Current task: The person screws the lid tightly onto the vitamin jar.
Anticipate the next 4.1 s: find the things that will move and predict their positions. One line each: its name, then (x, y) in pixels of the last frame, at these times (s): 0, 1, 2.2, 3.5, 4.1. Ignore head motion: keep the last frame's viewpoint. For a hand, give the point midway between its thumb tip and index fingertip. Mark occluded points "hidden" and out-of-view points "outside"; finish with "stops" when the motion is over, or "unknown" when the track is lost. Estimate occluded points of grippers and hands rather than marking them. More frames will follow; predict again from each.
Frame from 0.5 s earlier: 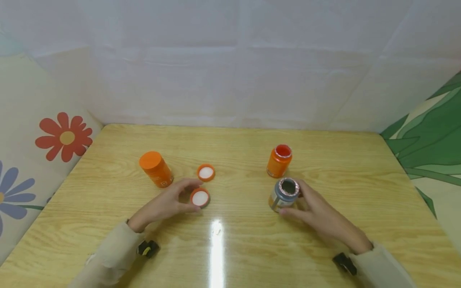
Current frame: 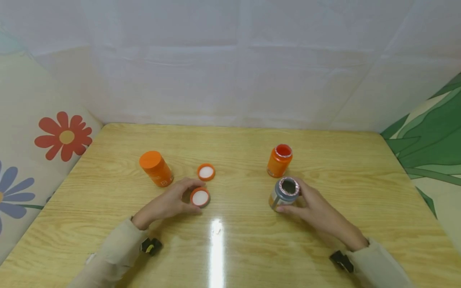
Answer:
grey vitamin jar: (284, 194) (283, 197) (279, 206) (271, 217) (268, 222)
grey lid with orange inside: (200, 198) (199, 193) (205, 192) (210, 195) (213, 198)
left hand: (204, 200) (204, 196) (210, 194) (214, 198) (217, 200)
right hand: (282, 195) (280, 201) (276, 210) (268, 225) (265, 229)

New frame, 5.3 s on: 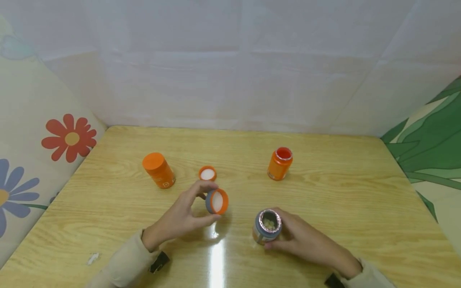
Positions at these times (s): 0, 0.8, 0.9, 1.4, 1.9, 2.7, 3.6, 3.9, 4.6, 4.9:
grey vitamin jar: (267, 226) (264, 229) (264, 229) (262, 229) (258, 231) (256, 233) (257, 239) stops
grey lid with orange inside: (217, 202) (220, 204) (221, 205) (224, 207) (228, 211) (241, 218) (252, 224) (254, 227) stops
left hand: (220, 204) (225, 207) (225, 208) (229, 210) (233, 214) (247, 223) (258, 231) (261, 232) stops
right hand: (264, 235) (262, 237) (261, 238) (259, 238) (256, 239) (251, 240) (251, 237) stops

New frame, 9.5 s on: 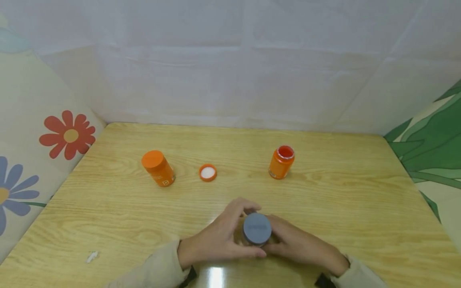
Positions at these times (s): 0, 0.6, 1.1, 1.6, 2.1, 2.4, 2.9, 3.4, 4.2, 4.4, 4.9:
grey vitamin jar: (256, 239) (256, 239) (256, 239) (256, 239) (256, 238) (256, 239) (256, 238) (255, 238) (238, 225) (231, 221) (219, 217)
grey lid with orange inside: (257, 228) (258, 229) (258, 227) (257, 227) (257, 227) (257, 228) (256, 227) (256, 226) (236, 213) (228, 209) (215, 205)
left hand: (264, 234) (264, 233) (263, 234) (264, 235) (265, 234) (265, 233) (265, 233) (265, 231) (246, 218) (238, 213) (224, 209)
right hand: (254, 237) (253, 240) (255, 238) (254, 239) (253, 241) (253, 241) (254, 241) (252, 234) (256, 224) (259, 219) (266, 209)

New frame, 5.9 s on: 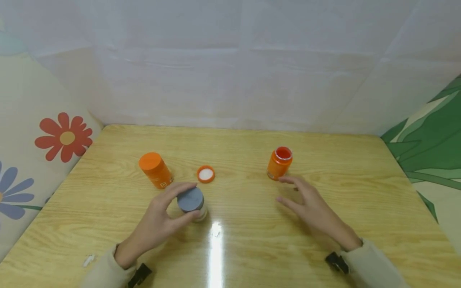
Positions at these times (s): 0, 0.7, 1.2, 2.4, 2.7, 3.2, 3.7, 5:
grey vitamin jar: (196, 210) (181, 205) (171, 203) (158, 204) (158, 204) (158, 191) stops
grey lid with orange inside: (190, 199) (175, 196) (163, 195) (148, 194) (148, 194) (149, 183) stops
left hand: (198, 201) (182, 196) (171, 194) (154, 193) (153, 193) (171, 196) (195, 194) (207, 175)
right hand: (281, 189) (285, 183) (289, 179) (293, 166) (290, 165) (284, 162) unknown

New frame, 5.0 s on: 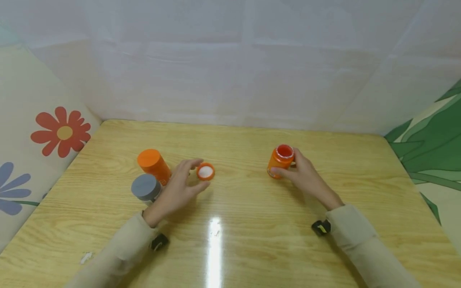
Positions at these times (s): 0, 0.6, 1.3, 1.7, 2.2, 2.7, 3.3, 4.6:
open orange jar: (281, 161) (280, 162) (280, 163) (279, 164) (280, 165) (280, 169) (279, 173) (277, 184)
orange lid with white liner: (205, 171) (206, 171) (206, 171) (206, 170) (206, 170) (208, 172) (210, 175) (212, 180)
left hand: (207, 173) (208, 169) (208, 171) (207, 172) (208, 171) (210, 172) (213, 176) (216, 183)
right hand: (279, 160) (279, 162) (278, 164) (277, 165) (277, 166) (276, 171) (275, 177) (272, 189)

